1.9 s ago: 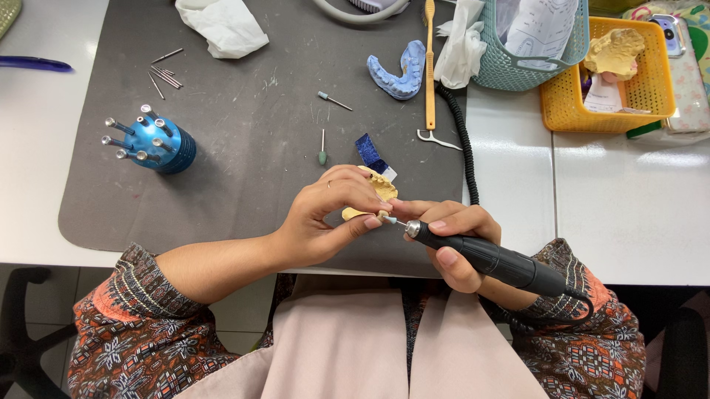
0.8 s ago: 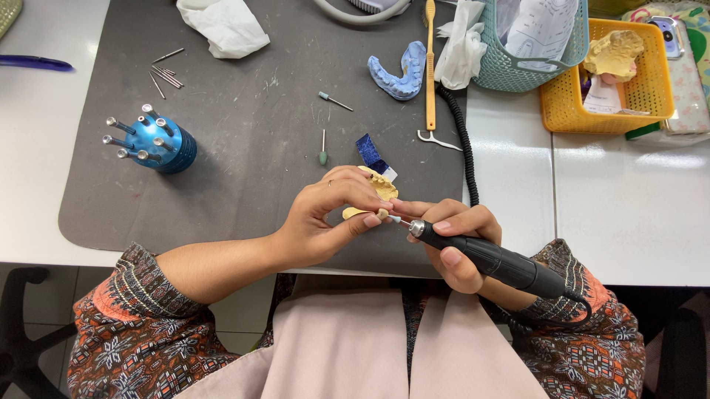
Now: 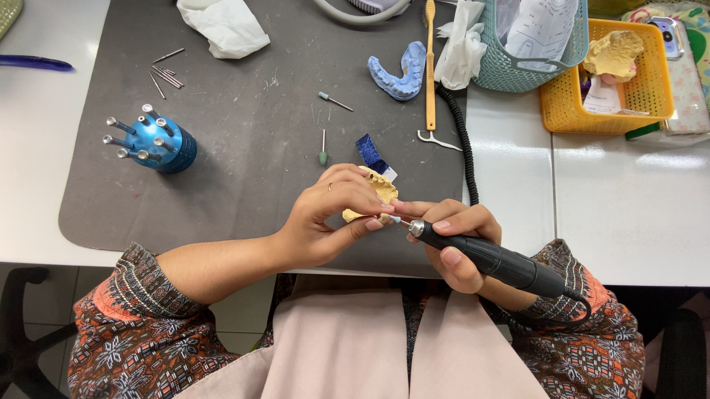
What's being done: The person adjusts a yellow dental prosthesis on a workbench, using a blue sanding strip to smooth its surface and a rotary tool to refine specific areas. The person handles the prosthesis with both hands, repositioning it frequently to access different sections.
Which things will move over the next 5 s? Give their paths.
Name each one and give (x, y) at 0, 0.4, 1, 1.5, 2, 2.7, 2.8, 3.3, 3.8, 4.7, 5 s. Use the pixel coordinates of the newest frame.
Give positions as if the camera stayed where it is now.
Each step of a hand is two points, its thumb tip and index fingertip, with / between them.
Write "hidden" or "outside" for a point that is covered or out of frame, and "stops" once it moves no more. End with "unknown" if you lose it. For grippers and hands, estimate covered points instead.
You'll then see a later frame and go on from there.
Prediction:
right hand: (447, 248)/(440, 226) (445, 247)/(436, 228) (447, 248)/(439, 228) (446, 249)/(438, 229) (446, 248)/(437, 228) (454, 245)/(444, 221) (454, 243)/(440, 217) stops

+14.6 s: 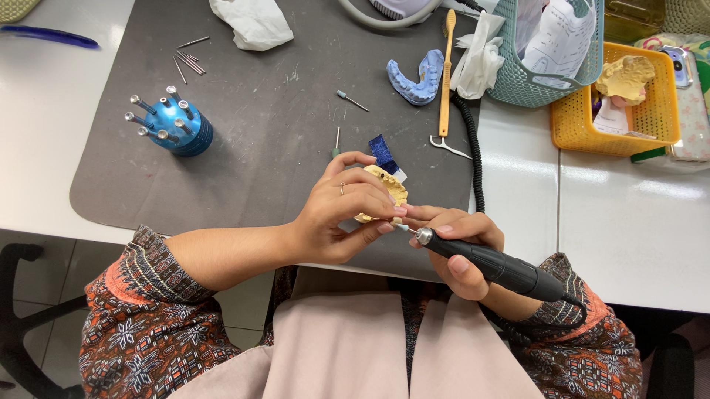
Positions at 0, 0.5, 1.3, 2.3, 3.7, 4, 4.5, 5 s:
black rotary handpiece: (491, 265) (494, 264) (493, 266) (490, 268) (487, 270) (514, 230) (503, 196) (470, 208)
small tooth-colored dental crown: (396, 221) (395, 221) (395, 220) (394, 224) (393, 220) (394, 186) (383, 178) (385, 181)
left hand: (393, 229)/(391, 220) (393, 229)/(390, 220) (393, 230)/(391, 219) (392, 234)/(391, 223) (392, 231)/(388, 220) (388, 192)/(390, 182) (379, 182)/(375, 177) (377, 182)/(375, 177)
right hand: (455, 255)/(443, 230) (460, 253)/(447, 229) (458, 256)/(448, 232) (455, 261)/(444, 234) (452, 261)/(440, 234) (487, 213)/(477, 182) (461, 169)/(462, 145) (427, 175)/(429, 156)

